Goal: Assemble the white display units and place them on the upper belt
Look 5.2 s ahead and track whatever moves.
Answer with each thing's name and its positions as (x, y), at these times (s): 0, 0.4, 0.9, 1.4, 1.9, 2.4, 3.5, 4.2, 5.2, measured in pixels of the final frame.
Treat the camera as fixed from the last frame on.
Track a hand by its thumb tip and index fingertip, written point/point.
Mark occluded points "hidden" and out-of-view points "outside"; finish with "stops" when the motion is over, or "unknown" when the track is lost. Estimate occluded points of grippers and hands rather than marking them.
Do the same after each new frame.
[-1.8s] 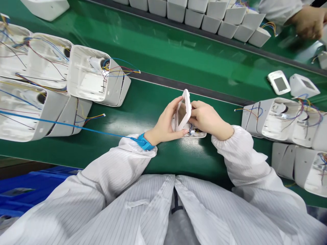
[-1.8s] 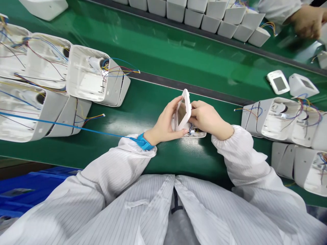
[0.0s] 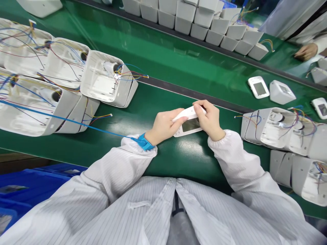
white display front panel: (189, 125) (190, 125) (187, 118) (186, 119) (184, 117) (196, 110) (173, 46) stops
white base housing with wires: (187, 116) (188, 115) (186, 107) (185, 111) (183, 111) (195, 102) (170, 53) stops
white display front panel: (259, 87) (259, 87) (259, 87) (259, 87) (259, 87) (259, 87) (224, 73) (200, 96) (195, 105)
white base housing with wires: hidden hidden hidden (326, 144) (326, 144) (326, 144) (326, 144) (326, 144) (250, 129)
left hand: (187, 118)/(188, 114) (187, 118)/(189, 113) (181, 109)/(182, 106) (188, 123)/(177, 92) (189, 120)/(180, 105) (195, 109)/(186, 95) (196, 115)/(196, 112) (194, 112)/(197, 100) (176, 103)/(190, 103)
right hand: (195, 106)/(193, 106) (196, 105)/(193, 107) (197, 106)/(193, 98) (187, 120)/(191, 106) (187, 119)/(184, 106) (195, 111)/(194, 100) (214, 84)/(218, 78) (211, 121)/(210, 113) (256, 156)/(256, 157)

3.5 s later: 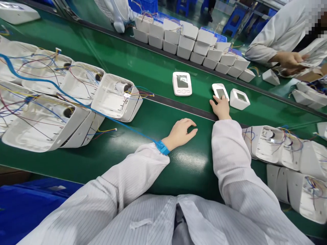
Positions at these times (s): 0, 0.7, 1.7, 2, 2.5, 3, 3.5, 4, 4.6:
white display front panel: (220, 93) (213, 119) (210, 130) (206, 129) (214, 139) (227, 142) (231, 145) (222, 148) (221, 149)
white base housing with wires: (314, 159) (314, 159) (244, 145) (202, 150) (205, 153) stops
left hand: (196, 130)/(197, 127) (196, 128)/(197, 117) (180, 120)/(191, 119) (181, 125)/(191, 118) (194, 143)/(200, 129) (194, 149)/(198, 133) (195, 147)/(202, 137) (198, 151)/(200, 140) (197, 152)/(200, 141)
right hand: (212, 101)/(215, 96) (211, 137)/(210, 129) (254, 171)/(254, 172) (215, 165)/(215, 160) (213, 138)/(211, 136) (207, 139)/(205, 139) (207, 138)/(203, 142) (204, 142)/(201, 146) (204, 141)/(208, 134)

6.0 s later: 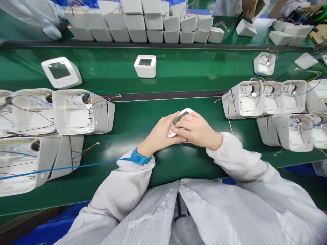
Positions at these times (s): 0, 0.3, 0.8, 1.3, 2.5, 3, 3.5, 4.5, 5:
white display front panel: (181, 119) (178, 114) (170, 117) (171, 117) (173, 117) (175, 118) (183, 121) (188, 126) (186, 131)
white base housing with wires: (187, 134) (187, 134) (187, 134) (187, 134) (187, 134) (190, 132) (190, 133) (189, 129) (184, 121)
left hand: (185, 140)/(180, 113) (183, 132)/(178, 107) (175, 138)/(175, 112) (174, 136)/(177, 114) (175, 133)/(179, 114) (179, 135)/(181, 116) (190, 141)/(182, 111) (192, 137)/(186, 114) (182, 124)/(182, 122)
right hand: (178, 131)/(174, 132) (191, 115)/(191, 115) (180, 122)/(181, 122) (181, 121)/(178, 123) (180, 124)/(181, 124) (185, 134)/(184, 138) (188, 124)/(186, 127) (188, 112)/(187, 107) (189, 117)/(187, 108)

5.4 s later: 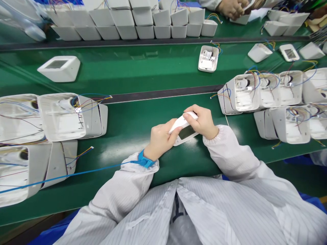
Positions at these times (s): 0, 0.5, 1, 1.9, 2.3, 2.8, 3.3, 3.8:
white display front panel: (185, 131) (180, 126) (176, 115) (174, 124) (175, 125) (179, 105) (152, 80) (129, 66)
white base housing with wires: (182, 122) (179, 115) (179, 103) (173, 118) (173, 119) (179, 96) (155, 84) (131, 70)
left hand: (180, 128)/(180, 123) (172, 119)/(175, 118) (162, 115)/(162, 105) (178, 125)/(164, 110) (179, 124)/(165, 112) (174, 121)/(161, 102) (181, 126)/(183, 123) (181, 127)/(183, 124)
right hand: (183, 114)/(185, 115) (182, 114)/(181, 109) (180, 120)/(186, 100) (178, 124)/(177, 111) (178, 122)/(178, 113) (190, 105)/(190, 100) (165, 87)/(163, 85) (164, 81)/(167, 74)

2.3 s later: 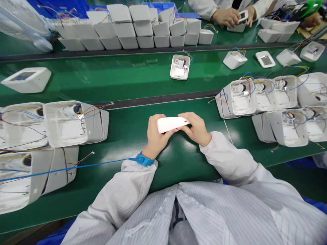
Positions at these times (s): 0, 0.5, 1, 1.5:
white display front panel: (174, 129) (178, 110) (151, 87) (130, 74)
white base housing with wires: (172, 123) (178, 101) (154, 90) (132, 78)
left hand: (177, 128)/(164, 117) (173, 125)/(160, 108) (180, 131)/(182, 127) (179, 131)/(182, 129)
right hand: (177, 127)/(176, 117) (188, 110)/(188, 104) (164, 93)/(162, 91) (163, 87)/(166, 80)

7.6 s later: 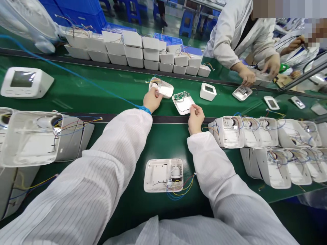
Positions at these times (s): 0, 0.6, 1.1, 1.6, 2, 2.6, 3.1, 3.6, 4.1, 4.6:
white base housing with wires: (161, 88) (160, 134) (159, 135) (155, 151) stops
white display front panel: (183, 103) (174, 102) (93, 146) (90, 144) (82, 152) (97, 157) (72, 163) (70, 164) (100, 156) (106, 156)
left hand: (162, 94)/(160, 91) (158, 128)/(157, 117) (129, 127)/(143, 117) (120, 124)/(147, 119) (133, 129)/(149, 126) (147, 138)/(155, 135) (147, 141)/(152, 127) (144, 141)/(151, 129) (153, 143)/(155, 134) (154, 144)/(156, 135)
right hand: (192, 106)/(191, 105) (189, 103)/(191, 99) (166, 117)/(162, 110) (173, 121)/(175, 127) (153, 135)/(153, 135) (155, 129)/(155, 131) (160, 126)/(160, 128) (157, 130)/(160, 131) (154, 133)/(156, 136) (154, 133)/(158, 137)

